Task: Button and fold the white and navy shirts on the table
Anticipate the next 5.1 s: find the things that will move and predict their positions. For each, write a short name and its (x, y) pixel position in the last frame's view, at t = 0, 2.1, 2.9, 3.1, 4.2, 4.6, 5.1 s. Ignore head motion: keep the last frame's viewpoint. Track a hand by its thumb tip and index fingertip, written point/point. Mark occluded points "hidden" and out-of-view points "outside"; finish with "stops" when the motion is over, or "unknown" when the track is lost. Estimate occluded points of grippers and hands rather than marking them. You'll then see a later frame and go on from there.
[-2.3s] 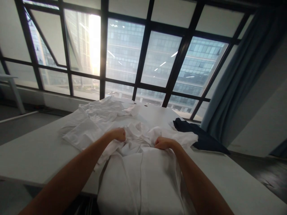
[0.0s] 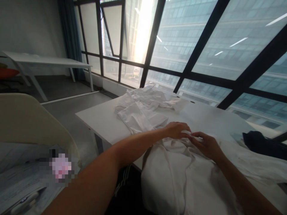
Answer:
white button-up shirt: (186, 172) (147, 108) (138, 103) stops
navy shirt: (269, 147) (269, 147) outside (278, 139) (188, 149) (184, 160) (186, 161)

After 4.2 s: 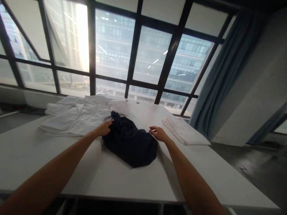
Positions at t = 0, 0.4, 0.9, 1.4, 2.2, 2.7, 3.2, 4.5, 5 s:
navy shirt: (131, 143) (127, 155) (128, 154) (138, 140) (133, 150) (133, 163) (130, 165) stops
left hand: (110, 130)/(118, 128) (104, 121)/(108, 116) (98, 121)/(104, 119) unknown
right hand: (148, 132)/(147, 129) (135, 138)/(134, 141) (141, 141)/(141, 139) (162, 133)/(164, 134) (164, 131)/(160, 131) (145, 135)/(143, 130) (143, 130)/(148, 136) (143, 128)/(147, 129) (145, 126)/(147, 125)

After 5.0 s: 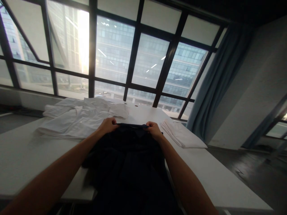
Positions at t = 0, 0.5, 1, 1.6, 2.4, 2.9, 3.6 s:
navy shirt: (129, 168) (130, 161) (131, 169) (131, 169) (131, 170) (131, 173) (130, 174)
left hand: (120, 126)/(117, 127) (124, 121)/(123, 117) (127, 138)/(127, 140) (128, 135)/(129, 135) (127, 137)/(130, 138) (127, 138)/(128, 140) (128, 138)/(127, 138)
right hand: (144, 129)/(146, 128) (137, 126)/(137, 122) (132, 136)/(132, 134) (133, 134)/(131, 134) (133, 137)/(132, 139) (132, 137)/(131, 139) (132, 135)/(131, 136)

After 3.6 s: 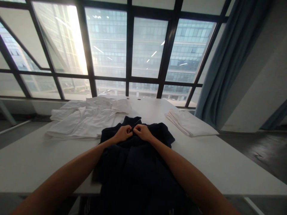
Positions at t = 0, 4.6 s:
navy shirt: (137, 167) (87, 108)
second white button-up shirt: (191, 124) (135, 157)
left hand: (131, 133)/(131, 133) (133, 139)/(136, 132)
right hand: (135, 130)/(134, 131) (146, 126)/(145, 120)

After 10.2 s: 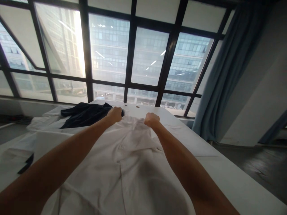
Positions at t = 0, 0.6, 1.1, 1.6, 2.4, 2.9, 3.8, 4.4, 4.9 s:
second white button-up shirt: (123, 164) (126, 167) (125, 169) (128, 157) (128, 192) (127, 183) (127, 181) (128, 174) (130, 178)
left hand: (119, 117)/(121, 115) (125, 129)/(126, 127) (117, 126)/(116, 124) (129, 124)/(128, 120) (121, 149)/(122, 150) (120, 150)/(125, 147) (123, 148)/(124, 148) (113, 145)/(114, 145) (126, 148)/(123, 146)
right hand: (143, 124)/(144, 122) (145, 125)/(146, 122) (147, 132)/(147, 129) (135, 124)/(137, 115) (122, 152)/(127, 152) (124, 148)/(126, 148) (127, 148)/(129, 151) (138, 144)/(140, 148) (130, 146)/(134, 147)

